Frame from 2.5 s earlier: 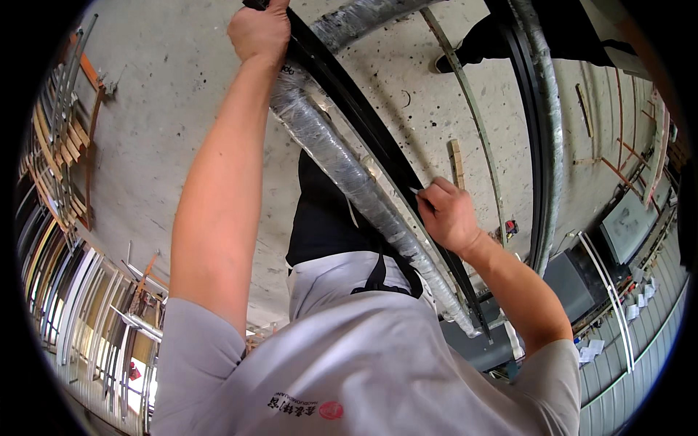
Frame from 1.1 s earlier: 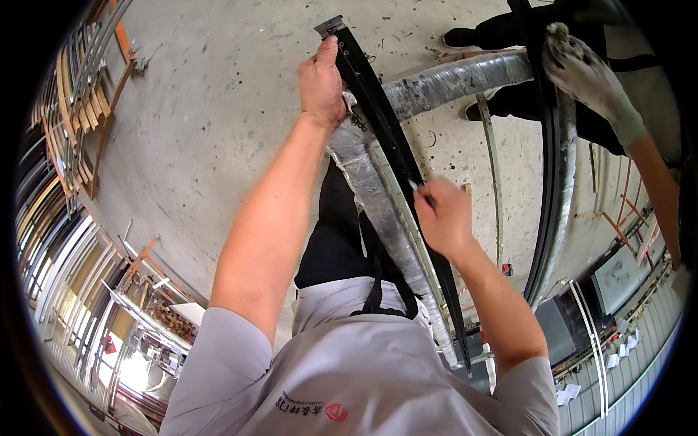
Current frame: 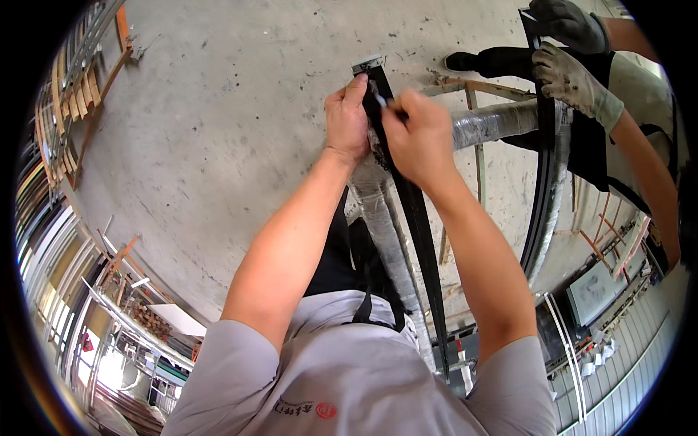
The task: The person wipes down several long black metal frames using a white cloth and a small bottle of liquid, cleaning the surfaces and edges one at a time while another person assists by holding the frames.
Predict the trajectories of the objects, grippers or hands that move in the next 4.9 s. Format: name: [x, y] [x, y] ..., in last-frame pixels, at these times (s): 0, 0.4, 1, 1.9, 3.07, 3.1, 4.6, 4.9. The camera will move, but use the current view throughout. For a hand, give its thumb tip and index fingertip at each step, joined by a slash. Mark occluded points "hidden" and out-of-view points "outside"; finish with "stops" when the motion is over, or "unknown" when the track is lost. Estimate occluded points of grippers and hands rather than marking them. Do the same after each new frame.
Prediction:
long black metal frame: [410, 196] [409, 198] [409, 186] [406, 197] [404, 221] [404, 226] [392, 218] [389, 216]
small white pointed applicator: [383, 102] [382, 105] [373, 67] [386, 130] [433, 295] [437, 304] [431, 284] [429, 279]
left hand: [361, 74]/[378, 83] [354, 72]/[374, 86] [356, 73]/[377, 87] [350, 71]/[370, 81] [338, 51]/[344, 75] [342, 50]/[344, 73] [368, 64]/[328, 71] [359, 58]/[323, 65]
right hand: [392, 118]/[398, 121] [387, 113]/[395, 117] [383, 82]/[389, 86] [397, 131]/[398, 132] [434, 299]/[437, 299] [436, 308]/[439, 307] [431, 288]/[435, 286] [430, 282]/[433, 281]

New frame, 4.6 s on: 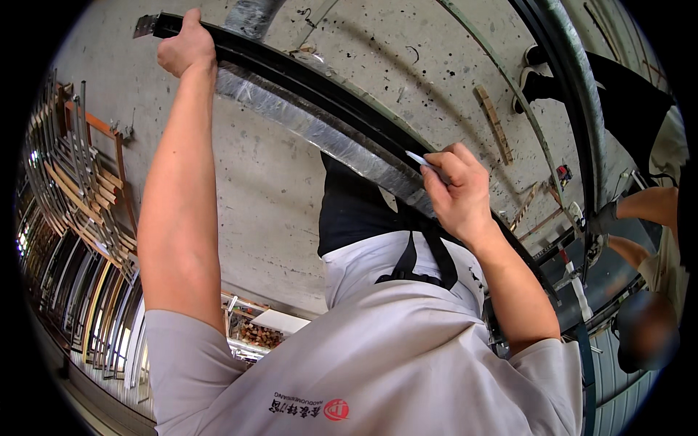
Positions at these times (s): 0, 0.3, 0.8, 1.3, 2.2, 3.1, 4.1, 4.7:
long black metal frame: [360, 113] [356, 113] [341, 104] [338, 105] [303, 97] [243, 93] [231, 73] [234, 66]
small white pointed applicator: [424, 163] [416, 156] [397, 140] [382, 131] [339, 102] [244, 44] [215, 35] [178, 18]
left hand: [197, 12]/[188, 40] [192, 15]/[186, 39] [192, 13]/[190, 36] [191, 16]/[192, 37] [196, 17]/[195, 36] [183, 26]/[200, 21] [196, 31]/[216, 31] [200, 32]/[216, 31]
right hand: [428, 170]/[432, 164] [420, 160]/[423, 157] [401, 141]/[412, 141] [394, 142]/[406, 139] [349, 106]/[358, 101] [254, 45]/[263, 40] [215, 36]/[222, 30] [178, 18]/[186, 14]

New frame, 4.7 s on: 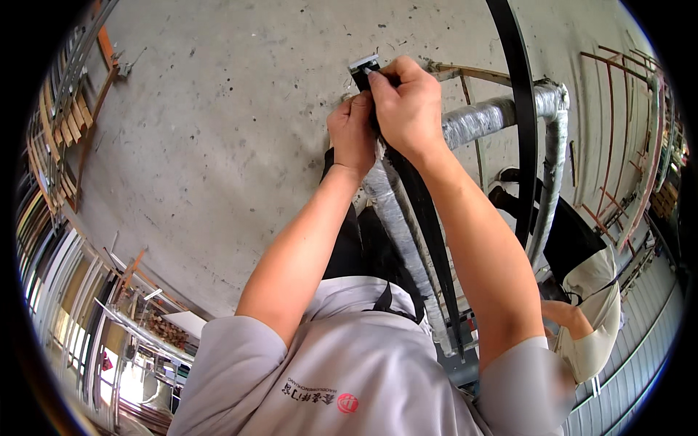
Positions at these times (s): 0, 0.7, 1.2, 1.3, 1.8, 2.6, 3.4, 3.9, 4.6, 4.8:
long black metal frame: [421, 202] [408, 221] [408, 221] [408, 221] [417, 189] [419, 189] [419, 189] [420, 221] [423, 231] [419, 220]
small white pointed applicator: [372, 74] [421, 103] [381, 119] [393, 115] [392, 74] [434, 101] [413, 169] [394, 124] [404, 159] [386, 117]
crumpled white cloth: [380, 149] [358, 134] [345, 153] [347, 151] [381, 145] [329, 127] [315, 153] [373, 149] [364, 156] [366, 157]
left hand: [362, 94]/[375, 108] [341, 95]/[350, 97] [332, 96]/[345, 101] [340, 99]/[349, 102] [385, 107]/[389, 109] [321, 125]/[321, 101] [305, 137]/[312, 131] [374, 113]/[372, 122] [368, 123]/[370, 117] [371, 126]/[378, 115]
right hand: [376, 78]/[382, 80] [414, 111]/[416, 98] [380, 117]/[382, 119] [392, 105]/[392, 108] [387, 73]/[396, 71] [428, 103]/[432, 100] [419, 178]/[422, 178] [407, 140]/[414, 145] [411, 168]/[418, 171] [392, 121]/[399, 123]

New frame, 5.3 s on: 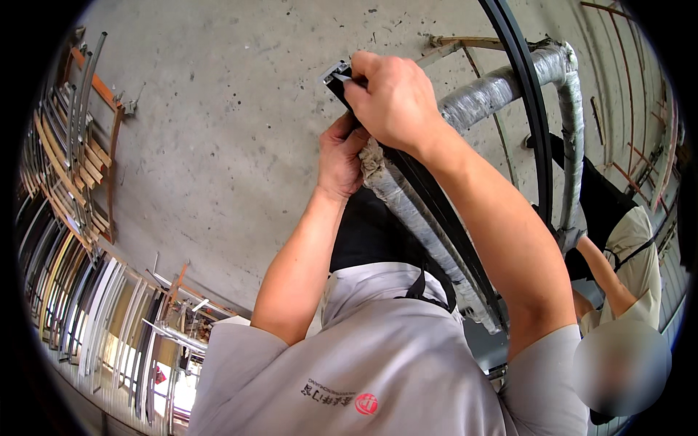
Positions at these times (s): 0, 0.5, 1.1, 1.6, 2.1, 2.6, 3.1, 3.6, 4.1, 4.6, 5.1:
long black metal frame: [428, 191] [432, 204] [432, 199] [430, 209] [428, 209] [422, 200] [418, 195] [416, 195] [413, 199] [411, 207] [409, 204]
small white pointed applicator: [348, 81] [391, 137] [351, 85] [374, 120] [372, 84] [350, 84] [366, 81] [359, 82] [362, 78] [360, 87] [369, 96]
crumpled white cloth: [371, 159] [370, 159] [373, 158] [371, 158] [374, 155] [380, 157] [379, 153] [379, 154] [379, 157] [377, 160] [360, 141]
left hand: [369, 126]/[373, 113] [367, 129]/[373, 116] [370, 125]/[373, 108] [368, 125]/[371, 108] [373, 121]/[374, 104] [375, 123]/[378, 108] [375, 121]/[377, 102] [374, 121]/[377, 105] [374, 121]/[378, 105] [373, 120]/[377, 102] [336, 112]/[350, 105]
right hand: [362, 93]/[370, 93] [395, 138]/[403, 137] [365, 97]/[376, 98] [374, 117]/[383, 119] [370, 89]/[381, 87] [352, 87]/[353, 78] [358, 84]/[362, 76] [352, 84]/[355, 74] [353, 81]/[356, 72] [353, 88]/[355, 78] [370, 95]/[375, 89]

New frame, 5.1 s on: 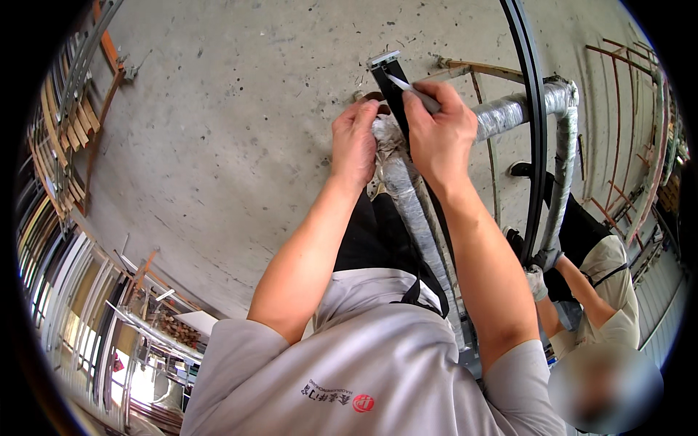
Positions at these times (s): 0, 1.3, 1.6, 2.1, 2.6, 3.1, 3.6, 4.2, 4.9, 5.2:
long black metal frame: [434, 198] [472, 250] [491, 281] [469, 277] [469, 275] [473, 275] [473, 277] [461, 273] [452, 275] [448, 274]
small white pointed applicator: [414, 94] [425, 185] [456, 279] [453, 271] [463, 292] [466, 301] [467, 304] [462, 309] [465, 309] [455, 291]
crumpled white cloth: [387, 136] [361, 125] [430, 172] [439, 150] hidden hidden hidden hidden hidden hidden
left hand: [371, 104]/[384, 101] [354, 90]/[361, 98] [439, 151]/[446, 136] [448, 147]/[452, 137] [449, 149]/[449, 141] [447, 148]/[448, 139] [448, 149]/[447, 141] [443, 137]/[439, 124] [431, 127]/[427, 113] [432, 120]/[429, 107]
right hand: [416, 93]/[421, 89] [431, 203]/[433, 199] [455, 282]/[457, 287] [457, 279]/[457, 278] [462, 293]/[463, 292] [467, 302]/[467, 302] [466, 305]/[469, 304] [462, 312]/[464, 312] [464, 309]/[466, 309] [460, 301]/[462, 300]

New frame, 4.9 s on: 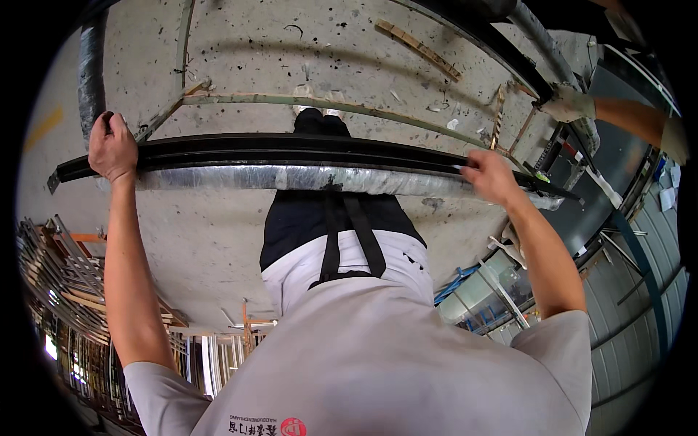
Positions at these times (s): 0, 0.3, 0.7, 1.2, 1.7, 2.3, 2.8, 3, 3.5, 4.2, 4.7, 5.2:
long black metal frame: [333, 150] [339, 147] [368, 150] [377, 151] [378, 150] [379, 148] [380, 150] [381, 147] [394, 150] stops
small white pointed applicator: [459, 168] [403, 157] [486, 171] [496, 174] [493, 173] [426, 158] [446, 164] [474, 168] [522, 181] [507, 174] [503, 173] [520, 178]
left hand: [112, 118]/[109, 114] [114, 109]/[112, 105] [130, 113]/[123, 105] [236, 99]/[230, 95] [235, 97]/[226, 94] [229, 94]/[218, 92] [228, 93]/[214, 91] [220, 98]/[205, 95] [207, 95]/[190, 92] [208, 93]/[190, 92] [209, 92]/[190, 93] [202, 90]/[180, 88]
right hand: [456, 169]/[461, 167] [425, 165]/[432, 161] [490, 177]/[493, 173] [497, 177]/[497, 173] [493, 174]/[491, 170] [442, 165]/[441, 158] [461, 169]/[459, 163] [484, 172]/[483, 168] [526, 184]/[526, 181] [508, 178]/[510, 175] [503, 177]/[502, 173] [524, 180]/[523, 177]

